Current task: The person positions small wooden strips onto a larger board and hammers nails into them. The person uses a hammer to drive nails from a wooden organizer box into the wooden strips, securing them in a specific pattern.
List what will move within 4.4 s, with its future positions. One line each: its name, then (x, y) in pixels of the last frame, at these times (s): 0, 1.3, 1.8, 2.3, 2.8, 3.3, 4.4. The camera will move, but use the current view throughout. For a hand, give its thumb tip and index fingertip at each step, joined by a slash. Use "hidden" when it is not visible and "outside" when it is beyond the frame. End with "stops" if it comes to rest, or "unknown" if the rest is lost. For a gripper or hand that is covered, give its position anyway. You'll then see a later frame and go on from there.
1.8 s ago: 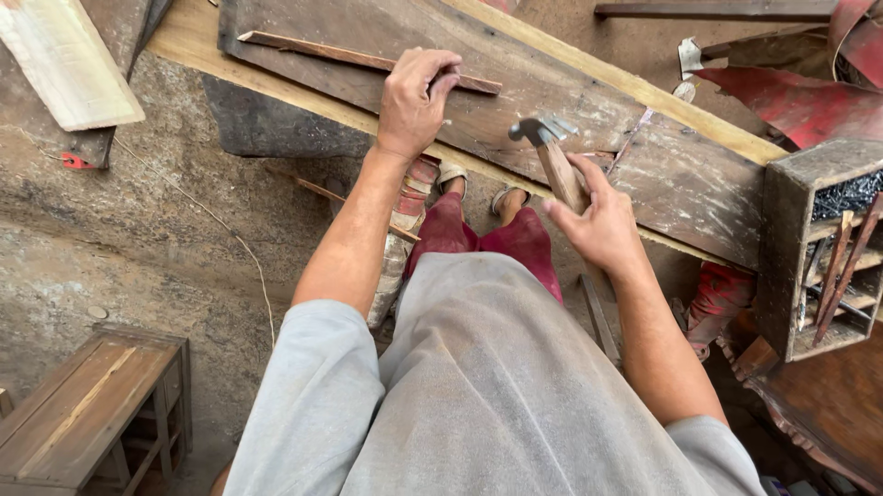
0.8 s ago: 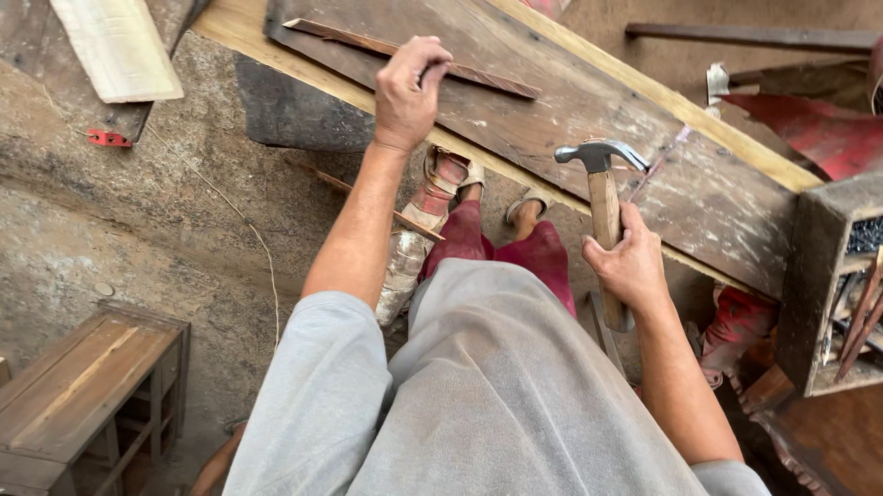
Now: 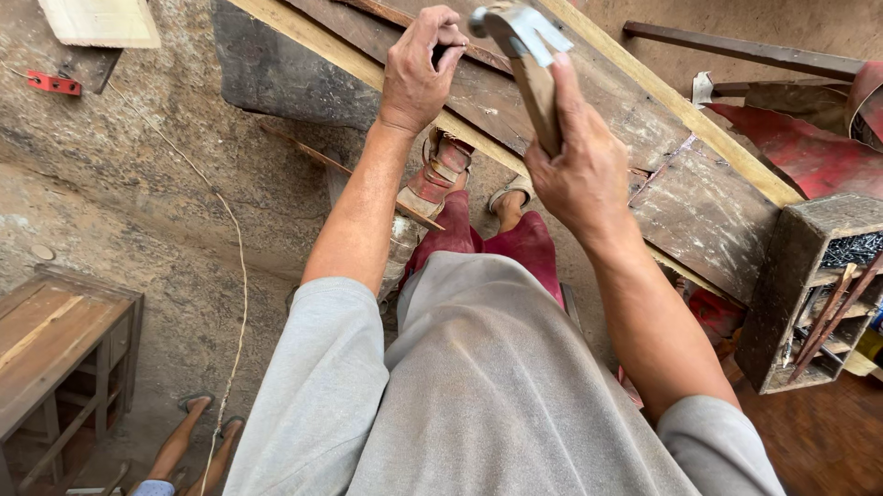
claw hammer with wooden handle: (535, 85) (612, 131) (590, 94) (569, 68) (583, 55) (569, 60) (554, 67)
thin reddish-brown wooden strip: (430, 29) (443, 39) (464, 18) (494, 25) (480, 15) (460, 5) (487, 17)
left hand: (462, 41)/(459, 22) (446, 37)/(455, 29) (490, 21)/(497, 17) (486, 29)/(494, 20) (476, 31)/(489, 21) (479, 21)/(490, 16) (484, 19)/(489, 18)
right hand: (545, 132)/(573, 66) (602, 181)/(639, 101) (590, 151)/(625, 70) (591, 121)/(593, 51) (592, 126)/(608, 56) (585, 131)/(601, 46) (574, 131)/(580, 54)

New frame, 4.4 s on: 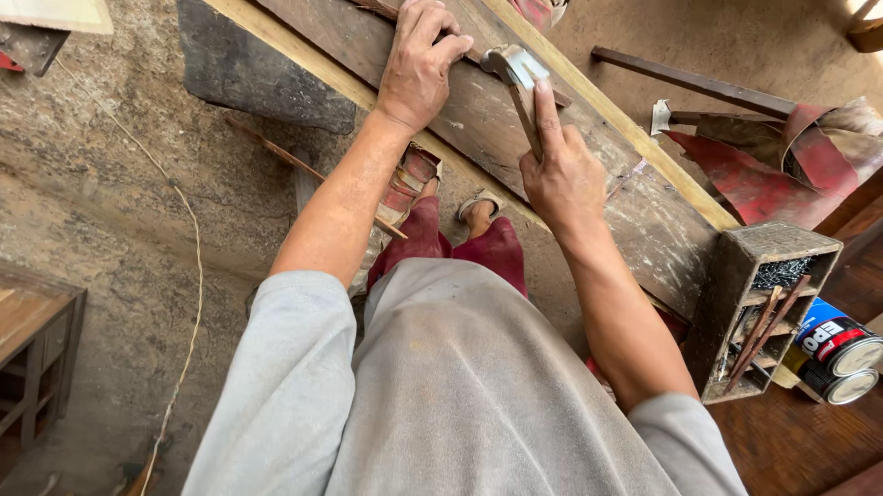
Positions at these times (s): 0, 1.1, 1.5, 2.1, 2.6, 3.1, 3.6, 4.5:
claw hammer with wooden handle: (526, 99) (567, 152) (610, 253) (601, 296) (663, 346) (667, 338) (676, 304) (595, 208)
thin reddish-brown wooden strip: (465, 50) (443, 51) (473, 57) (519, 44) stops
left hand: (461, 50)/(467, 49) (465, 53)/(468, 44) (471, 58)/(473, 56) (672, 100)/(676, 82) (782, 244)/(774, 239) (772, 224)/(767, 220) (534, 50)/(537, 34) (505, 43)/(504, 45)
right hand: (543, 158)/(549, 90) (554, 191)/(597, 140) (587, 286)/(634, 244) (583, 326)/(625, 295) (644, 361)/(679, 345) (651, 357)/(683, 336) (657, 312)/(689, 279) (587, 240)/(607, 187)

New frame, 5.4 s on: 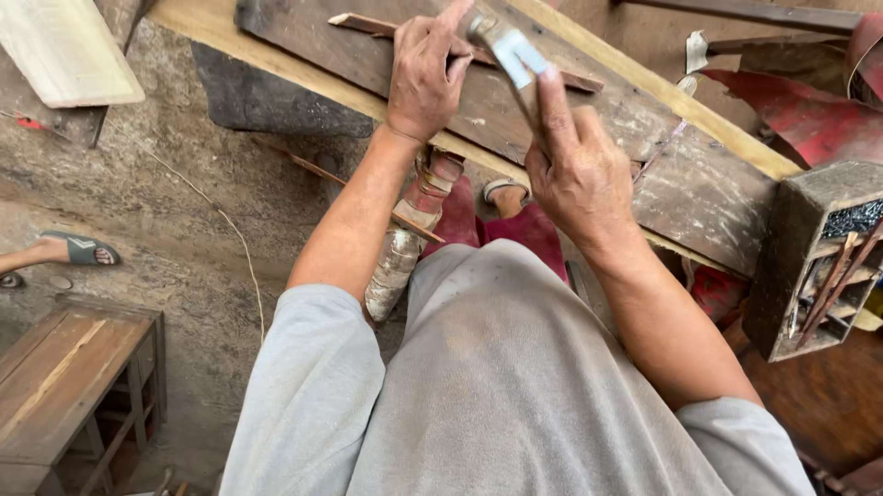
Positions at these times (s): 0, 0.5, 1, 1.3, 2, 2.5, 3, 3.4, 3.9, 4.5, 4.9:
claw hammer with wooden handle: (524, 85) (532, 88) (617, 129) (631, 176) (557, 76) (554, 67) (568, 59) (558, 73) (549, 79) (554, 47) (571, 81)
thin reddish-brown wooden strip: (466, 51) (466, 51) (482, 45) (496, 45) (509, 33) (505, 32) (506, 26) (497, 34) (502, 52) (510, 5) (498, 47)
left hand: (468, 48)/outside (466, 47)/outside (466, 46)/(472, 15) (482, 30)/(492, 27) (490, 34)/(508, 32) (485, 32)/(507, 32) (488, 25)/(502, 27) (485, 28)/(498, 29) (480, 19)/(498, 19) (492, 16)/outside (492, 24)/outside
right hand: (546, 135)/(551, 65) (548, 143)/(550, 71) (601, 170)/(647, 96) (613, 202)/(662, 138) (564, 131)/(583, 60) (566, 124)/(588, 62) (564, 133)/(602, 60) (558, 130)/(588, 60) (568, 124)/(591, 45) (563, 113)/(587, 50) (568, 132)/(607, 59)

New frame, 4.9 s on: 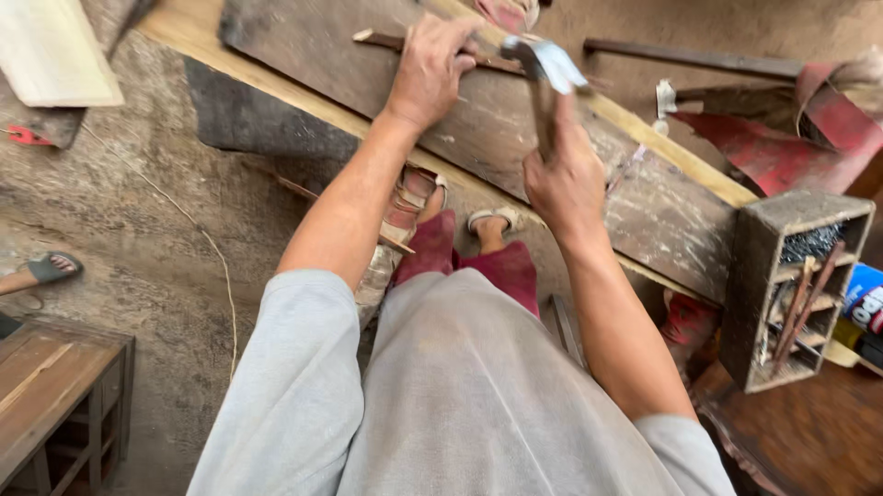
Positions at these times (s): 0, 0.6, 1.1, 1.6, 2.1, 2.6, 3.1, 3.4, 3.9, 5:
claw hammer with wooden handle: (545, 91) (570, 199) (626, 251) (659, 257) (641, 215) (627, 213) (625, 210) (626, 209) (621, 212) (614, 210)
thin reddish-brown wooden strip: (477, 61) (485, 39) (590, 104) (718, 156) (704, 149) (702, 165) (687, 160) (697, 164) (696, 163) (687, 173)
left hand: (472, 40)/(480, 6) (465, 28)/(469, 11) (512, 82)/(529, 73) (618, 118)/(637, 111) (613, 116)/(639, 98) (613, 136)/(637, 127) (605, 139)/(621, 132) (615, 153)/(630, 138) (623, 145)/(627, 139) (606, 161)/(606, 115)
right hand: (545, 139)/(576, 70) (557, 223)/(597, 165) (605, 277)/(650, 240) (628, 278)/(684, 256) (615, 251)/(664, 211) (602, 249)/(652, 212) (598, 247)/(650, 212) (599, 246)/(651, 211) (592, 245)/(648, 214) (589, 240)/(643, 210)

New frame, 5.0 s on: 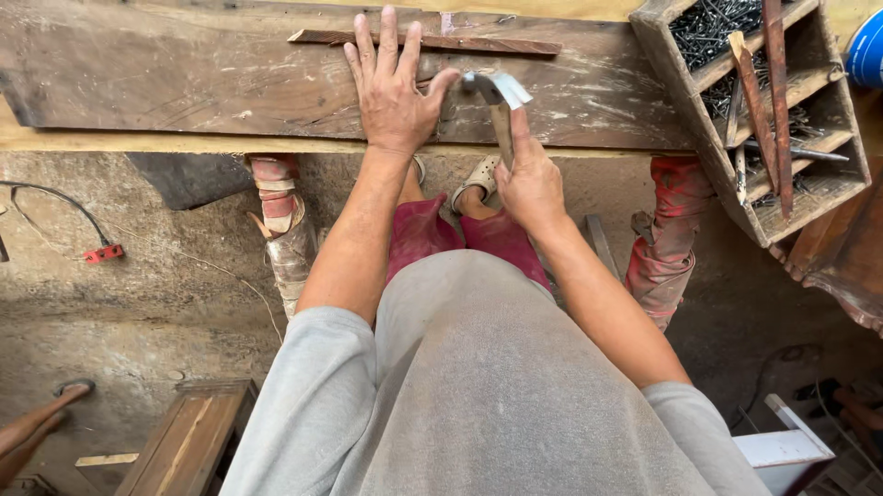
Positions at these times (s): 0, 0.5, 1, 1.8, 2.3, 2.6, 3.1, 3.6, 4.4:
claw hammer with wooden handle: (502, 117) (522, 91) (523, 69) (495, 64) (521, 100) (505, 79) (511, 113) (508, 122) (494, 62)
left hand: (453, 70)/(415, 23) (455, 76)/(411, 24) (457, 76)/(412, 21) (451, 78)/(410, 22) (434, 78)/(402, 16) (431, 87)/(406, 29) (454, 83)/(398, 22) (464, 90)/(388, 30) (466, 96)/(392, 28)
right hand: (502, 163)/(526, 99) (518, 140)/(545, 73) (514, 129)/(539, 80) (507, 115)/(535, 55) (515, 143)/(544, 77) (512, 126)/(530, 63) (526, 167)/(533, 104) (520, 168)/(529, 96) (508, 114)/(513, 59)

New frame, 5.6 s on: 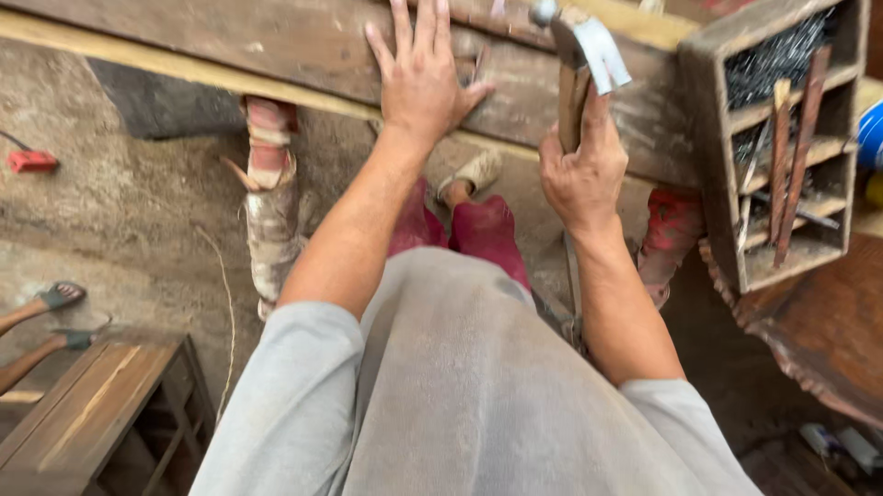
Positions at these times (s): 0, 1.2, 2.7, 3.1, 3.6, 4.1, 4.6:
claw hammer with wooden handle: (577, 76) (588, 85) (571, 42) (629, 203) (587, 244) (593, 236) (701, 235)
left hand: (492, 83)/outside (506, 90)/outside (515, 90)/outside (475, 43)/outside (416, 15)/(430, 8) (461, 17)/outside (777, 73)/(765, 79)
right hand: (553, 132)/(598, 80) (575, 129)/(625, 74) (556, 116)/(584, 46) (601, 234)/(664, 182) (567, 278)/(621, 236) (580, 275)/(626, 229) (679, 273)/(730, 224)

